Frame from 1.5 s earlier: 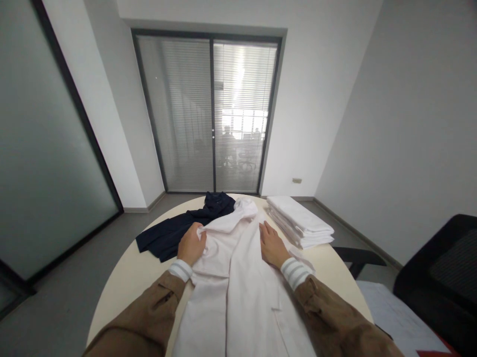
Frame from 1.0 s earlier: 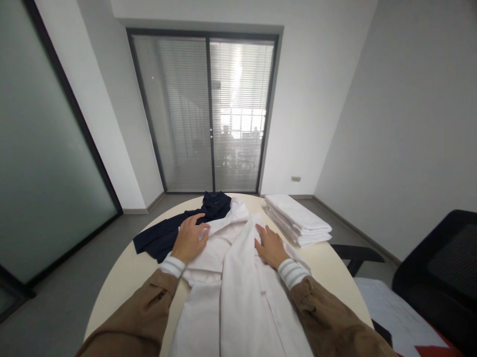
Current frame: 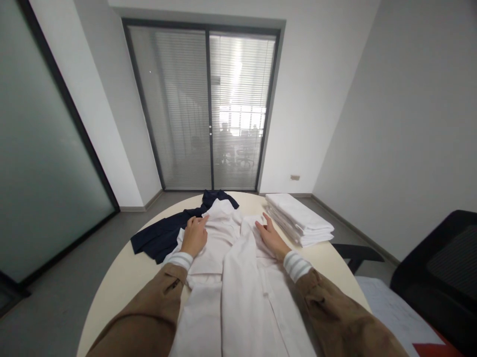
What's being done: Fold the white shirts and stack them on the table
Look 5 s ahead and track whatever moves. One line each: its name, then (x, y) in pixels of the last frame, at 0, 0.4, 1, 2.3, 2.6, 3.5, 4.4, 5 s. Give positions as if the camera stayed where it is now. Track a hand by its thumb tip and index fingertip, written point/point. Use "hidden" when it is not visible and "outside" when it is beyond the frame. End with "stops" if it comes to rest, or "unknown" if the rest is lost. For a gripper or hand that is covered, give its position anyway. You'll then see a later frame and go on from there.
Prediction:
white long-sleeved shirt: (236, 274) (232, 269) (227, 263) (234, 269) (233, 268) (236, 269) (239, 272) (239, 272)
left hand: (203, 230)/(208, 216) (205, 231)/(212, 220) (207, 221)/(213, 214) (193, 227)/(189, 224) (190, 216)/(188, 215) (194, 220)/(190, 218) (225, 238)/(225, 234) (229, 252)/(230, 238)

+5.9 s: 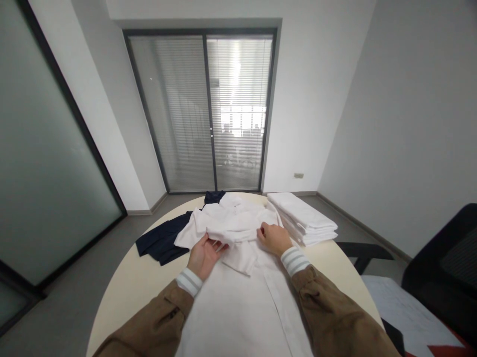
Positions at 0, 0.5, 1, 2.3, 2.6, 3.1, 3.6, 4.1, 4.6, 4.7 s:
white long-sleeved shirt: (240, 273) (239, 273) (237, 274) (240, 271) (241, 270) (240, 272) (235, 272) (226, 267) stops
left hand: (211, 232)/(216, 232) (216, 239)/(213, 225) (203, 243)/(212, 232) (207, 244)/(210, 231) (209, 251)/(217, 241) (198, 234)/(199, 227) (201, 243)/(203, 233) (200, 236)/(202, 234) (196, 247)/(203, 229) (198, 256)/(205, 229)
right hand: (259, 231)/(264, 233) (250, 253)/(253, 253) (241, 271)/(232, 248) (275, 248)/(264, 238) (282, 245)/(277, 242) (285, 243)/(283, 245) (251, 227)/(250, 220) (211, 218)/(216, 215) (219, 209)/(215, 205) (218, 212)/(215, 209)

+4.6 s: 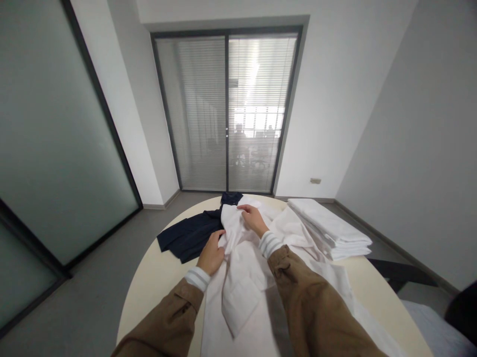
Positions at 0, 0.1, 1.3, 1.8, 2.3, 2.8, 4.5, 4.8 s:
white long-sleeved shirt: (250, 276) (250, 274) (261, 278) (261, 280) (265, 283) stops
left hand: (220, 250)/(226, 232) (222, 260)/(229, 232) (204, 232)/(211, 229) (210, 240)/(210, 230) (208, 238)/(208, 228) (206, 231)/(205, 225) (216, 272)/(221, 262) (207, 231)/(203, 221)
right hand: (243, 213)/(238, 208) (241, 215)/(237, 212) (295, 259)/(298, 258) (325, 271)/(327, 274) (334, 270)/(343, 277) (338, 287)/(341, 286) (294, 260)/(285, 247) (287, 269)/(281, 253)

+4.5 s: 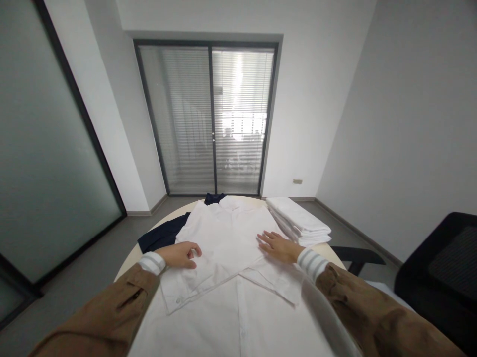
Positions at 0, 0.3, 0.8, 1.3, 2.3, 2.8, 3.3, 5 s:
white long-sleeved shirt: (238, 272) (239, 272) (237, 270) (229, 261) (227, 260) (236, 266) stops
left hand: (195, 263)/(201, 255) (189, 229)/(185, 221) (190, 229)/(188, 223) (190, 226)/(195, 224) (185, 224)/(188, 218) (190, 227)/(191, 221) (190, 229)/(191, 220) (182, 286)/(184, 271)
right hand: (264, 248)/(258, 238) (258, 256)/(255, 243) (253, 264)/(241, 243) (217, 220)/(221, 216) (218, 223)/(219, 217) (264, 254)/(276, 254) (285, 273)/(291, 269) (239, 253)/(238, 237)

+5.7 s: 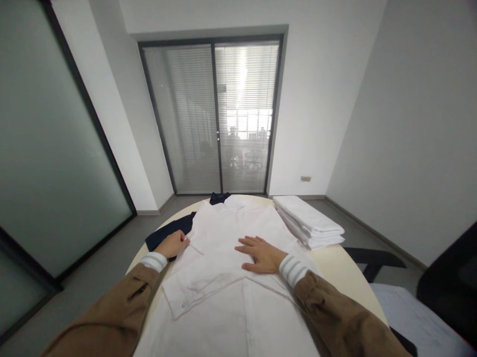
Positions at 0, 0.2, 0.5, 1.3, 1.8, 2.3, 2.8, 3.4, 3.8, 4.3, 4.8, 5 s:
white long-sleeved shirt: (240, 273) (241, 275) (243, 271) (252, 270) (254, 267) (239, 261) (238, 260) (246, 264) (247, 266) (249, 268) stops
left hand: (189, 240)/(184, 241) (189, 238)/(186, 239) (189, 236)/(187, 237) (218, 231)/(219, 223) (219, 230)/(216, 222) (211, 228)/(211, 218) (220, 233)/(222, 223) (232, 265)/(230, 254) (229, 271)/(238, 273) (235, 282)/(238, 284) (240, 295)/(241, 295) (232, 298)/(237, 301)
right hand: (244, 270)/(235, 248) (226, 273)/(216, 252) (209, 314)/(197, 282) (213, 300)/(202, 286) (216, 278)/(211, 262) (216, 228)/(213, 220) (220, 210)/(216, 218) (230, 227)/(232, 218) (231, 229)/(234, 216) (234, 243)/(231, 230) (236, 239)/(234, 232) (237, 240)/(234, 233)

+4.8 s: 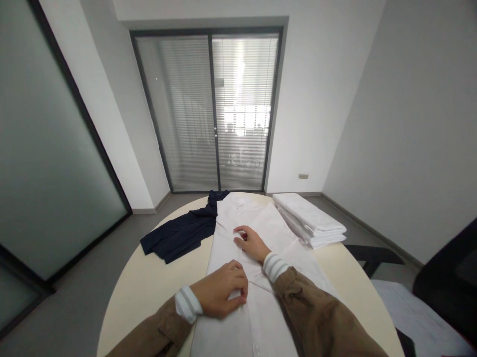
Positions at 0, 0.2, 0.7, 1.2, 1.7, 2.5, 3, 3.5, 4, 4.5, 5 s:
white long-sleeved shirt: (253, 271) (253, 272) (254, 272) (255, 271) (255, 270) (253, 272) (250, 269) (242, 260) (240, 260) (244, 262) (239, 258)
left hand: (243, 301)/(244, 302) (234, 304)/(240, 308) (234, 311)/(244, 313) (256, 320)/(254, 321) (259, 320)/(261, 324) (234, 262)/(233, 264) (217, 231)/(215, 225) (219, 232)/(226, 228) (219, 231)/(226, 228) (215, 233)/(219, 225) (217, 235)/(227, 229)
right hand: (236, 240)/(234, 232) (237, 241)/(234, 234) (238, 239)/(235, 234) (241, 237)/(236, 233) (243, 235)/(237, 232) (238, 240)/(234, 234) (237, 240)/(234, 235) (220, 204)/(228, 208) (225, 197)/(227, 200) (221, 223)/(219, 213) (217, 209)/(218, 199)

